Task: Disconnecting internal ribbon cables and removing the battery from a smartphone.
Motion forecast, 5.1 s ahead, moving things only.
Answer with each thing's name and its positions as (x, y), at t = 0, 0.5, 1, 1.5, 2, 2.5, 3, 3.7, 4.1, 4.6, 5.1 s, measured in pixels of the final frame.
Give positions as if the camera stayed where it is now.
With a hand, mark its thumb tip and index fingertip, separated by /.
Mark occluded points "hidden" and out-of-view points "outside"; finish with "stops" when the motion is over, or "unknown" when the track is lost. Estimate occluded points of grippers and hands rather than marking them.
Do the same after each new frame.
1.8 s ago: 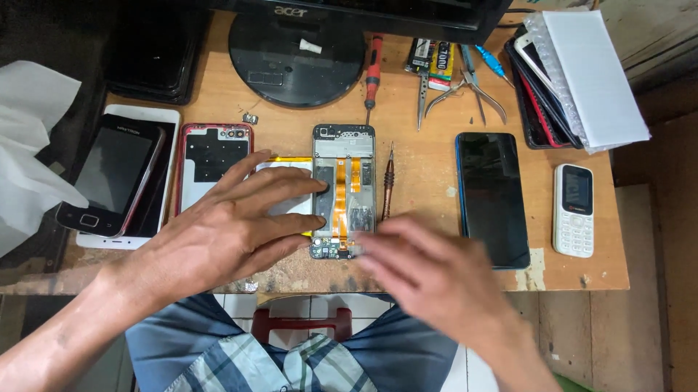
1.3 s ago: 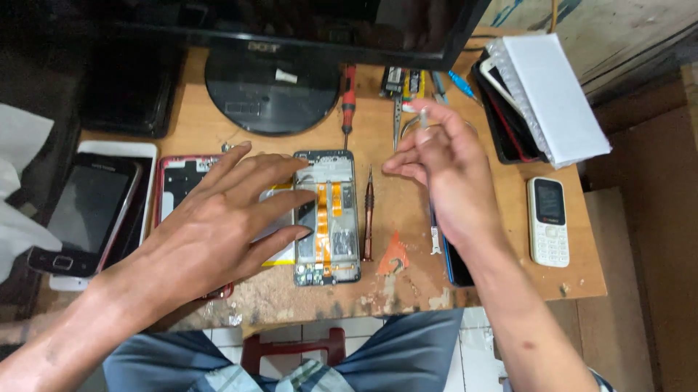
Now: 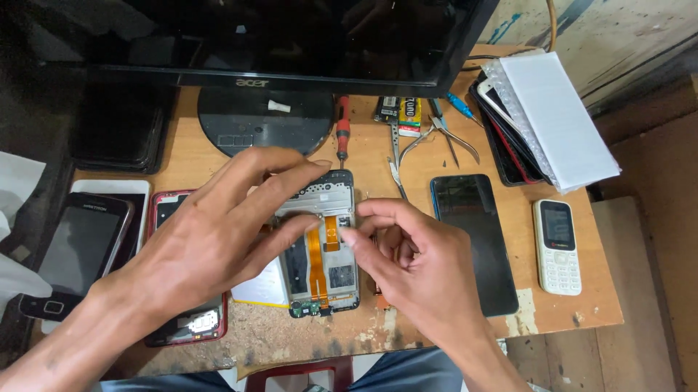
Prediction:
opened smartphone frame with orange ribbon cables: (323, 243) (319, 242) (315, 245) (315, 248) (312, 250) (309, 278) (314, 274) (304, 244) (341, 227) (363, 222) (353, 228)
white phone battery with yellow edges: (262, 277) (262, 277) (262, 277) (262, 277) (262, 277) (262, 277) (262, 277) (262, 277) (262, 277) (335, 294) (309, 280)
left hand: (308, 222)/(318, 166) (303, 223)/(318, 168) (306, 228)/(320, 173) (306, 228)/(323, 178) (304, 229)/(320, 181) (296, 255)/(304, 200) (292, 248)/(302, 193) (276, 223)/(272, 162) (275, 203)/(288, 143) (332, 277)/(336, 146) (307, 262)/(322, 143)
right hand: (346, 247)/(356, 214) (358, 230)/(351, 198) (360, 224)/(354, 207) (360, 222)/(355, 215) (361, 221)/(353, 192) (357, 255)/(343, 224) (341, 248)/(327, 199) (296, 320)/(314, 235) (365, 268)/(360, 222) (379, 225)/(345, 203) (384, 216)/(366, 190)

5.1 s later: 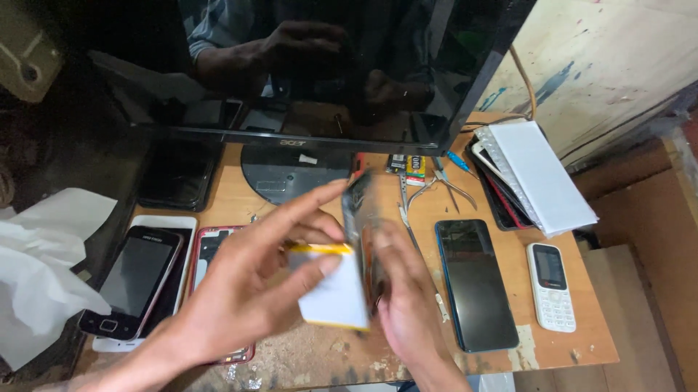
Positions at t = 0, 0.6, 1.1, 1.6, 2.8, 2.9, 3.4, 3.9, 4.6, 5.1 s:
opened smartphone frame with orange ribbon cables: (362, 250) (336, 250) (337, 254) (333, 258) (334, 248) (334, 249) (330, 249) stops
white phone battery with yellow edges: (329, 286) (279, 269) (285, 272) stops
left hand: (328, 274)/(342, 184) (304, 232)/(302, 214) (298, 230)/(315, 208) (299, 240)/(314, 213) (304, 254)/(312, 210) (301, 250)/(314, 208) (302, 245)/(315, 202) (302, 243)/(315, 203) (303, 241)/(314, 203) (297, 237)/(305, 197)
right hand: (387, 244)/(371, 225) (360, 261)/(351, 246) (343, 247)/(367, 188) (330, 249)/(340, 202) (325, 245)/(338, 206) (328, 246)/(334, 219) (327, 236)/(327, 214) (322, 227)/(325, 211) (330, 231)/(331, 212) (319, 220)/(317, 209)

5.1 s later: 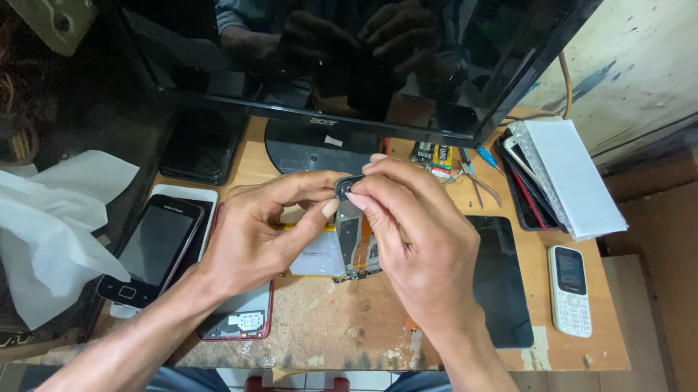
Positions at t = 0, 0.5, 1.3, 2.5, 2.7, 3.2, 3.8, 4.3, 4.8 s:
white phone battery with yellow edges: (317, 252) (316, 244) (315, 243) (324, 237) stops
left hand: (328, 216)/(340, 175) (327, 206)/(340, 174) (324, 202)/(343, 173) (324, 194)/(341, 172) stops
right hand: (357, 200)/(356, 188) (374, 195)/(382, 167) (369, 202)/(375, 170) (390, 201)/(390, 183) (388, 206)/(380, 185) (367, 205)/(381, 178) (372, 219)/(386, 179) (365, 218)/(386, 178) (366, 214)/(388, 171)

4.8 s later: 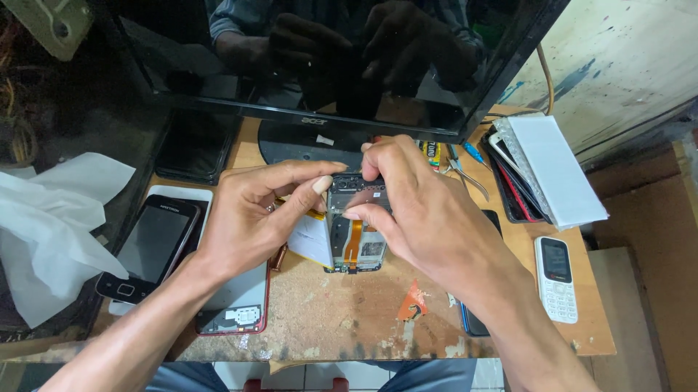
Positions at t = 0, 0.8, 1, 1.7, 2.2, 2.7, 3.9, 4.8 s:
opened smartphone frame with orange ribbon cables: (356, 222) (349, 215) (350, 215) (352, 227) (355, 223) (355, 223) (350, 236) (353, 240)
white phone battery with yellow edges: (310, 234) (304, 233) (306, 232) (308, 233) (313, 239) (318, 249) (309, 261) (314, 265)
left hand: (318, 194)/(334, 167) (313, 179)/(327, 154) (316, 180)/(330, 154) (339, 209)/(343, 162) (356, 221)/(361, 162) (356, 203)/(362, 160) (351, 213)/(363, 170) (359, 218)/(367, 177)
right hand: (353, 211)/(373, 168) (378, 201)/(380, 154) (381, 197)/(382, 158) (385, 229)/(383, 167) (382, 222)/(382, 167) (375, 220)/(380, 175) (382, 213)/(382, 168) (394, 209)/(382, 178)

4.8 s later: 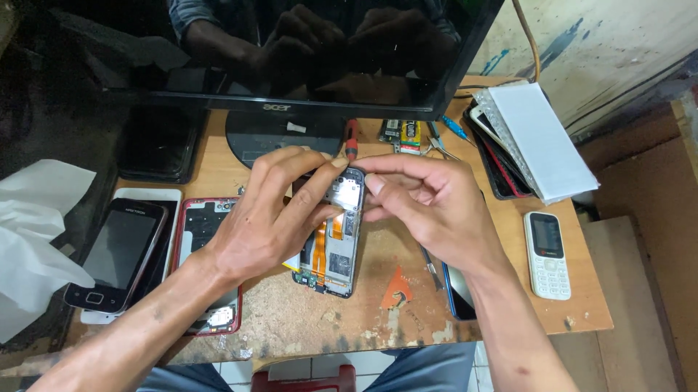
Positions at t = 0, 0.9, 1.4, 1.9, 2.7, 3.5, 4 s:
white phone battery with yellow edges: (291, 259) (289, 258) (290, 259) (290, 256) (281, 267) (277, 243) (275, 243)
left hand: (337, 207)/(340, 164) (341, 219)/(342, 165) (336, 219)/(343, 165) (329, 212)/(339, 161) (333, 211)/(345, 164) (302, 194)/(313, 152) (300, 193)/(308, 155)
right hand: (371, 195)/(357, 163) (379, 204)/(360, 172) (365, 221)/(356, 176) (359, 236)/(350, 166) (343, 252)/(354, 169) (360, 231)/(360, 173) (359, 261)/(366, 185)

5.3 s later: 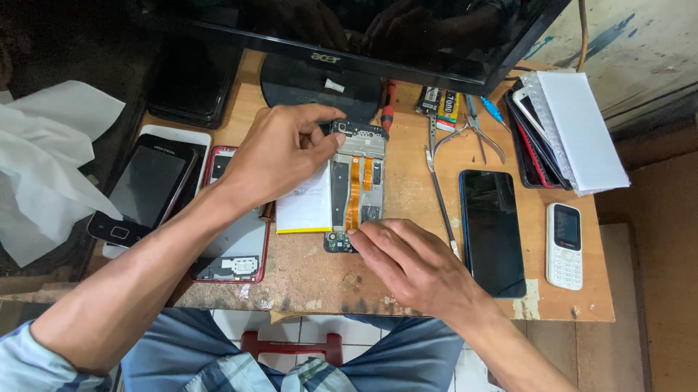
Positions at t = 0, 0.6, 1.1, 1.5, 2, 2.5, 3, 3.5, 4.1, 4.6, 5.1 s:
opened smartphone frame with orange ribbon cables: (356, 187) (359, 187) (358, 185) (357, 186) (363, 189) (375, 184) (375, 170) (371, 166) (366, 169) (371, 168) (368, 179)
white phone battery with yellow edges: (304, 198) (304, 198) (304, 198) (304, 198) (306, 196) (316, 197) (319, 202) (366, 201) (379, 197) (384, 200) (439, 191)
left hand: (334, 142)/(321, 162) (333, 143)/(340, 118) (331, 142)/(339, 117) (331, 144)/(340, 119) (337, 140)/(354, 116) (338, 141)/(363, 117) (336, 141)/(356, 118) (339, 142)/(351, 106) (340, 143)/(347, 105) (344, 148)/(369, 141) (342, 173)/(349, 160)
right hand: (366, 242)/(351, 238) (368, 237)/(362, 230) (365, 250)/(358, 242) (373, 245)/(363, 237) (402, 188)/(409, 158) (398, 161)/(412, 111) (273, 239)/(361, 162) (364, 215)/(359, 211) (377, 197)/(372, 178) (369, 176)/(381, 174) (430, 160)/(448, 155)

